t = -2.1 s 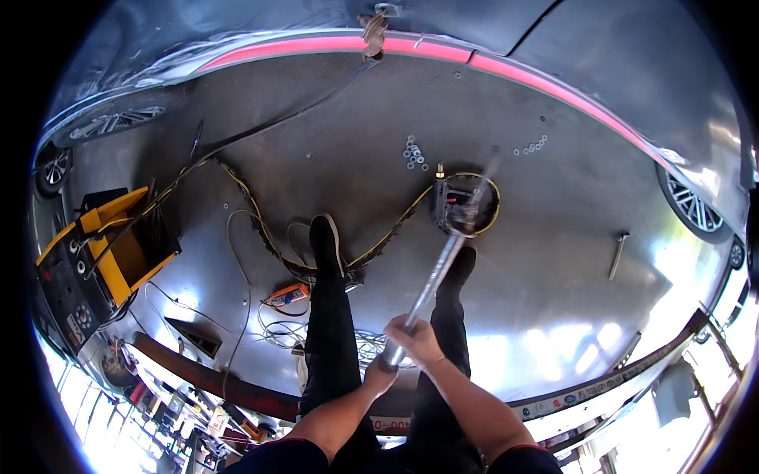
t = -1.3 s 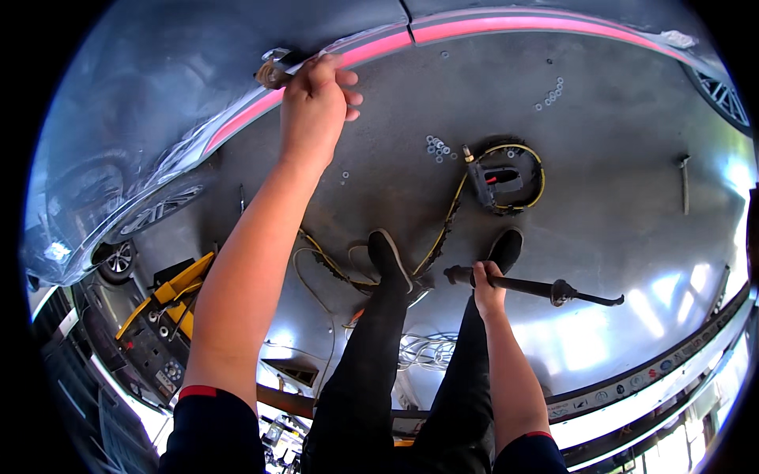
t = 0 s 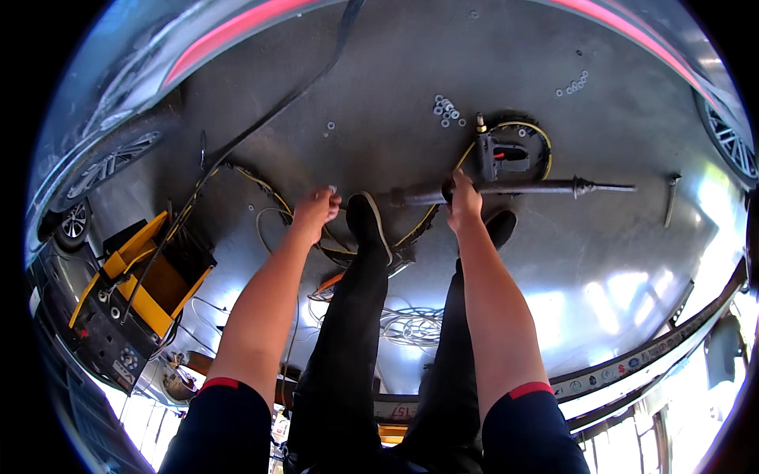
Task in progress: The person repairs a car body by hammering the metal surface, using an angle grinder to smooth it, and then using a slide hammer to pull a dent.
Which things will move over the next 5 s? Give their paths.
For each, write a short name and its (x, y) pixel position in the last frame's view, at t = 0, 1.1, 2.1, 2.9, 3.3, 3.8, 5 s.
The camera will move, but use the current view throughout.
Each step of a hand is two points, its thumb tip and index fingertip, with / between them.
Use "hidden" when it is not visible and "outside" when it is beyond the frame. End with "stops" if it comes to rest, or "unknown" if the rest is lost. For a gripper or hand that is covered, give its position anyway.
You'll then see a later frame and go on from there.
steel slide hammer: (516, 187) (564, 210) stops
wooden-handled body hammer: (671, 196) (671, 196) (671, 196) (651, 214) (671, 270) (673, 276) (514, 149)
left hand: (332, 186)/(339, 189) (314, 315)/(312, 316) (606, 195)/(598, 201) (604, 372)/(586, 383) (544, 377)/(541, 380) (531, 392)/(533, 388) (311, 372)/(300, 361)
right hand: (457, 168)/(452, 171) (536, 211)/(530, 215) (628, 251)/(625, 247) (635, 218)/(632, 222) (652, 287)/(651, 287) (670, 286)/(674, 288) (539, 171)/(549, 172)

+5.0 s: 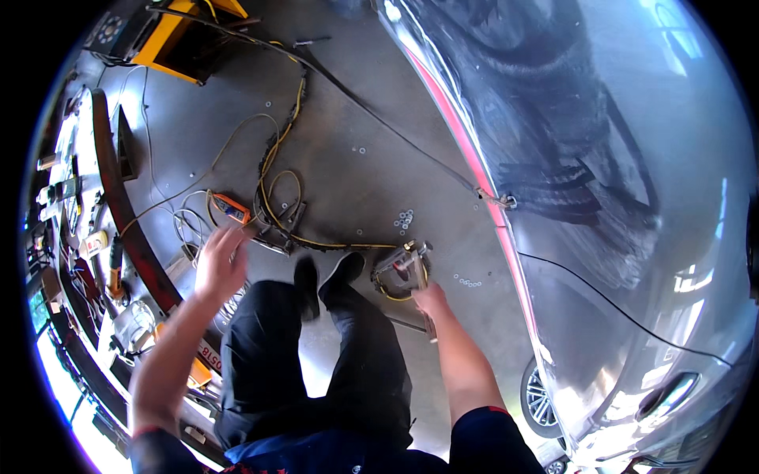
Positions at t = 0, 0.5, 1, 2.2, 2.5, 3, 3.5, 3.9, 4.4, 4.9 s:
wooden-handled body hammer: (419, 270) (429, 235) (460, 233) (477, 284) (481, 284) (481, 265) (490, 259) (499, 250) (496, 258) (495, 256)
left hand: (242, 247)/(248, 234) (469, 277)/(491, 276) (508, 225)/(541, 238) (488, 214)/(523, 214) (452, 230)/(471, 233) (408, 215)/(413, 206) stops
right hand: (415, 290)/(418, 294) (415, 252)/(409, 256) (445, 218)/(441, 221) (471, 248)/(468, 241) (465, 251)/(465, 245) (467, 232)/(473, 234) (476, 231)/(478, 232) (479, 227)/(477, 229) (478, 232)/(480, 234) (474, 222)/(482, 229)

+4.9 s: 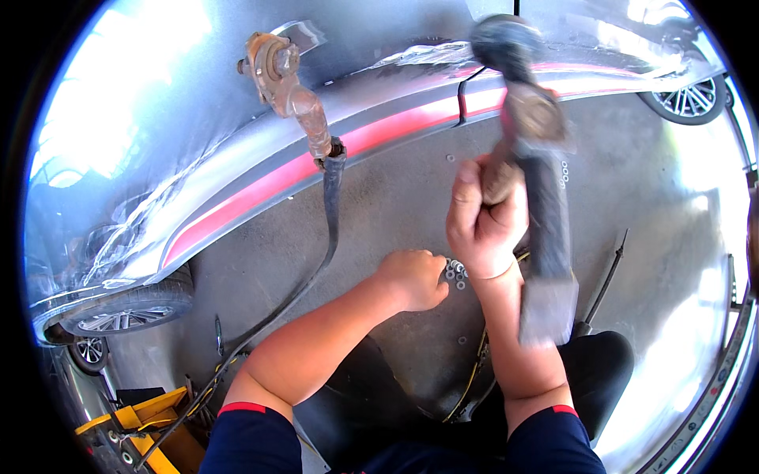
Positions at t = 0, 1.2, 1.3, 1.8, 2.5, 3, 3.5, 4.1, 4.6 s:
wooden-handled body hammer: (528, 133) (596, 194) (554, 133) (567, 127) (545, 120) (540, 145) (530, 126) (558, 166) (582, 164)
left hand: (444, 281)/(435, 270) (411, 331)/(401, 313) stops
right hand: (449, 176)/(467, 159) (530, 138)/(554, 128) (522, 132)/(538, 117) (532, 126)/(537, 123) (521, 127)/(534, 116) (509, 132)/(525, 121) (507, 136)/(521, 122) (506, 136)/(522, 124) (520, 131)/(525, 128)

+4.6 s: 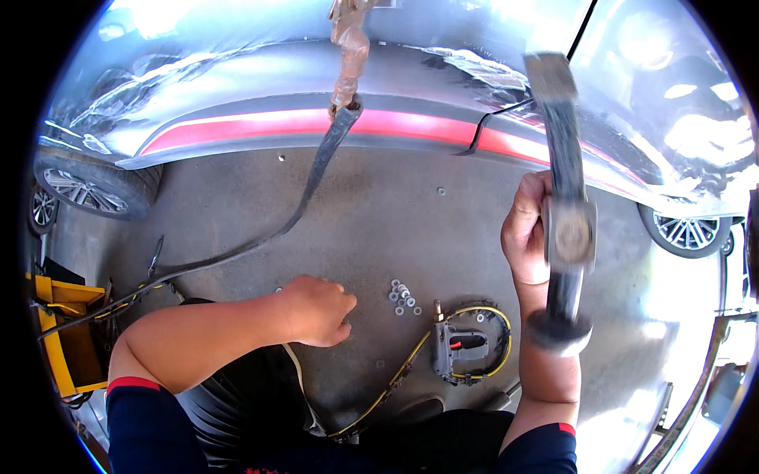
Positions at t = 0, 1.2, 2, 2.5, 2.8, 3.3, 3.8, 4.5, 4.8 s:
wooden-handled body hammer: (567, 228) (564, 210) (571, 223) (534, 177) (539, 184) (526, 200) (524, 196) (523, 183) (536, 198)
right hand: (521, 176)/(526, 177) (519, 184)/(533, 178) (510, 191)/(537, 185) (512, 178)/(531, 174) (515, 182)/(528, 176) (505, 172)/(524, 172) (504, 174)/(522, 172) (499, 169)/(521, 164) (496, 168)/(511, 165)

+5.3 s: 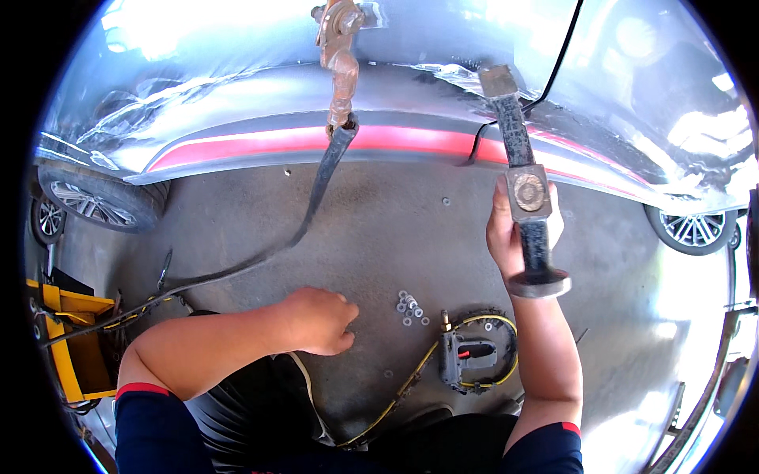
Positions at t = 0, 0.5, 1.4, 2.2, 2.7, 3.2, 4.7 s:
wooden-handled body hammer: (529, 193) (526, 196) (526, 195) (624, 235) (608, 236) (578, 215) (528, 172)
left hand: (347, 339)/(341, 319) (345, 337)/(340, 317) (346, 338)/(343, 316) (492, 132)/(538, 48) (443, 173)/(496, 100) (423, 188)/(467, 113) (420, 198)/(462, 121)
right hand: (497, 182)/(513, 173) (504, 183)/(522, 170) (503, 182)/(518, 177) (565, 206)/(564, 210) (555, 218)/(554, 218) (525, 211)/(533, 205) (507, 190)/(525, 171)

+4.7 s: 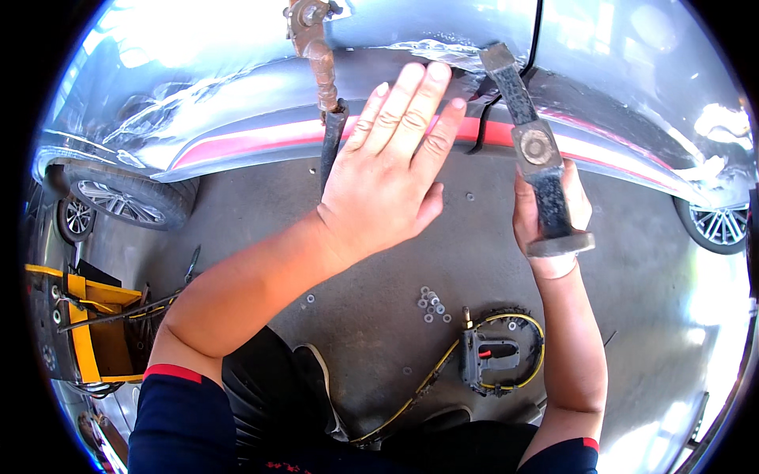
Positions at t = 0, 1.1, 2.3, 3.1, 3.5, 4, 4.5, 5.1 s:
wooden-handled body hammer: (537, 152) (481, 177) (490, 287) (489, 283) (482, 281) (482, 281) hidden hidden
left hand: (426, 184)/(458, 101) (435, 172)/(443, 106) (430, 169)/(454, 82) (426, 162)/(452, 119) (376, 258)/(370, 244) (160, 379)/(156, 370) outside (255, 464)/(256, 461)
right hand: (516, 172)/(535, 152) (480, 160)/(495, 156) (500, 299)/(500, 289) (512, 287)/(509, 275) (480, 303)/(479, 297) (416, 353)/(412, 343) (425, 342)/(423, 335) (400, 300)/(400, 294)

